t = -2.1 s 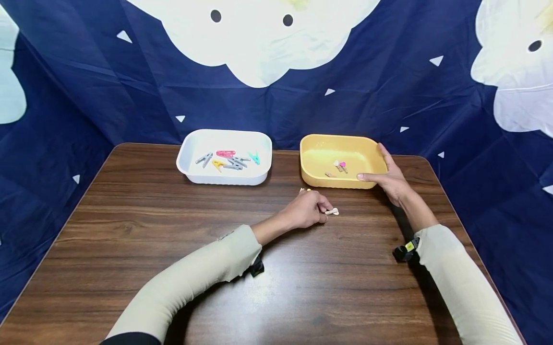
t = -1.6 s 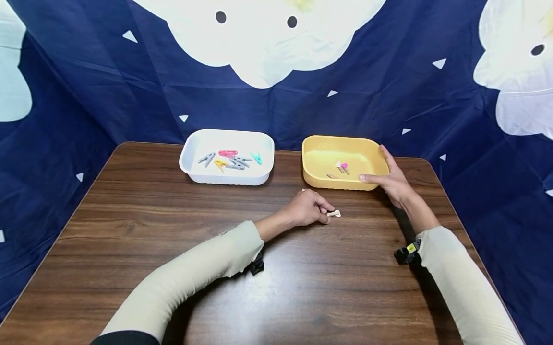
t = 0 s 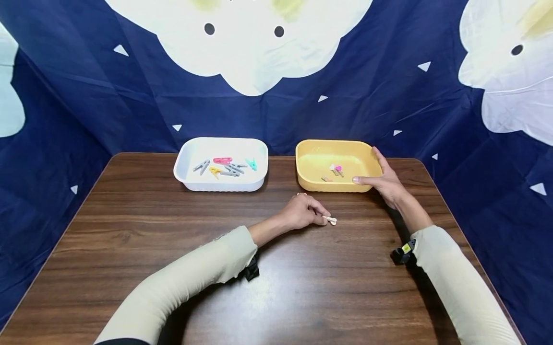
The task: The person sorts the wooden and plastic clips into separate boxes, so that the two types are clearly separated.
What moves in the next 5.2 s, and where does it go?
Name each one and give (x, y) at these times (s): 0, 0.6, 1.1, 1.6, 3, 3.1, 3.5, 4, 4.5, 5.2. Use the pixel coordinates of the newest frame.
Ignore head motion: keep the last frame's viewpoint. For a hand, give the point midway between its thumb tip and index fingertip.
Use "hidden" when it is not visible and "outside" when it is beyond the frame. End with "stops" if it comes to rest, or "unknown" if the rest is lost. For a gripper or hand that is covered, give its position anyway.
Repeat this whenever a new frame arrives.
wooden clip with white heart: (330, 219) (330, 216) (332, 215) (335, 212) (336, 187) (336, 186) (337, 178) (336, 172) (336, 166) (334, 154)
left hand: (322, 221) (321, 218) (323, 217) (326, 214) (327, 189) (327, 188) (326, 181) (327, 174) (326, 167) (326, 157)

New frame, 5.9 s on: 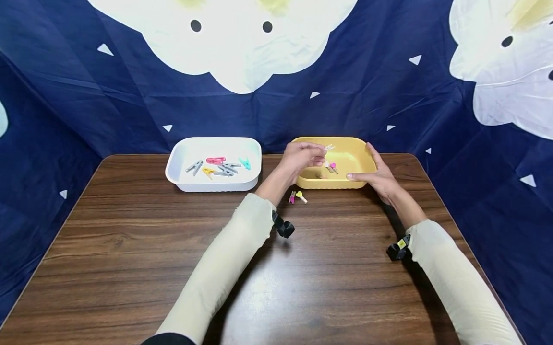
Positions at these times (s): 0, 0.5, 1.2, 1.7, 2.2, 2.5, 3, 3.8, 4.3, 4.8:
wooden clip with white heart: (328, 148) (329, 144) (319, 173) stops
left hand: (320, 151) (321, 146) (318, 145) (322, 149) (325, 154) (326, 157) (328, 161) (327, 170) (320, 176) (318, 183)

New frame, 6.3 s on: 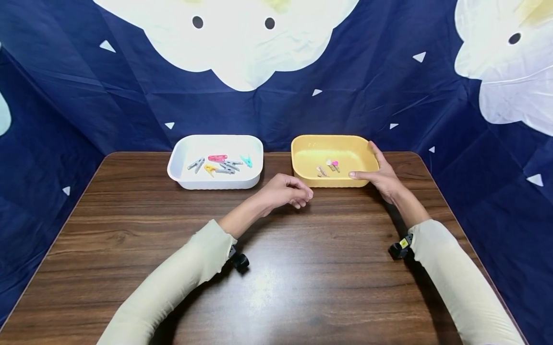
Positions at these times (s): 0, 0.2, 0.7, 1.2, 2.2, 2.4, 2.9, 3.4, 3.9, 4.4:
left hand: (305, 196) (301, 197) (294, 198) (288, 196) stops

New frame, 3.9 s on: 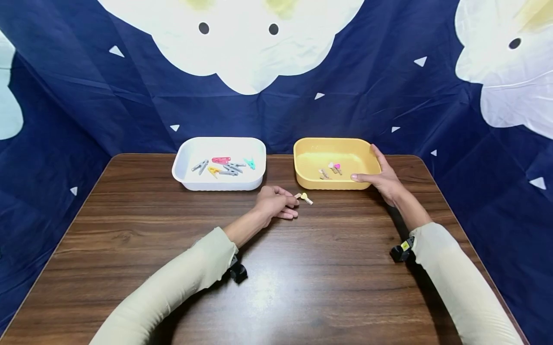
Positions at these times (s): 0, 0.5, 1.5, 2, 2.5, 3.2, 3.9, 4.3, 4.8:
wooden clip with pink heart: (297, 196) (298, 195) (302, 190) (304, 184) (307, 177) (311, 167) (313, 161) (316, 159) (318, 155)
left hand: (289, 201) (289, 199) (293, 193) (295, 187) (297, 179) (302, 169) (305, 163) (309, 162) (309, 158)

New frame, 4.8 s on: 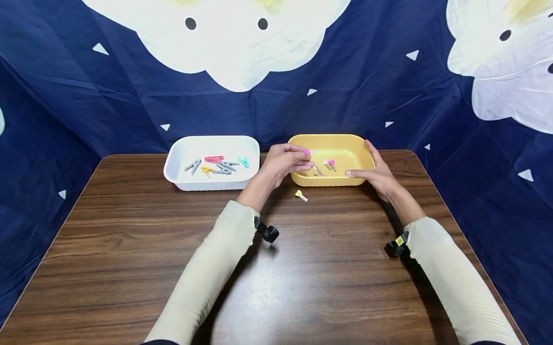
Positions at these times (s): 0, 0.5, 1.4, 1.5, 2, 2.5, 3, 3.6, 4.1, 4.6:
wooden clip with pink heart: (311, 152) (316, 149) (322, 145) (322, 144) hidden hidden hidden hidden hidden hidden
left hand: (303, 155) (308, 152) (314, 145) (314, 144) (314, 140) (313, 143) (315, 145) (316, 151) (318, 156) (317, 161)

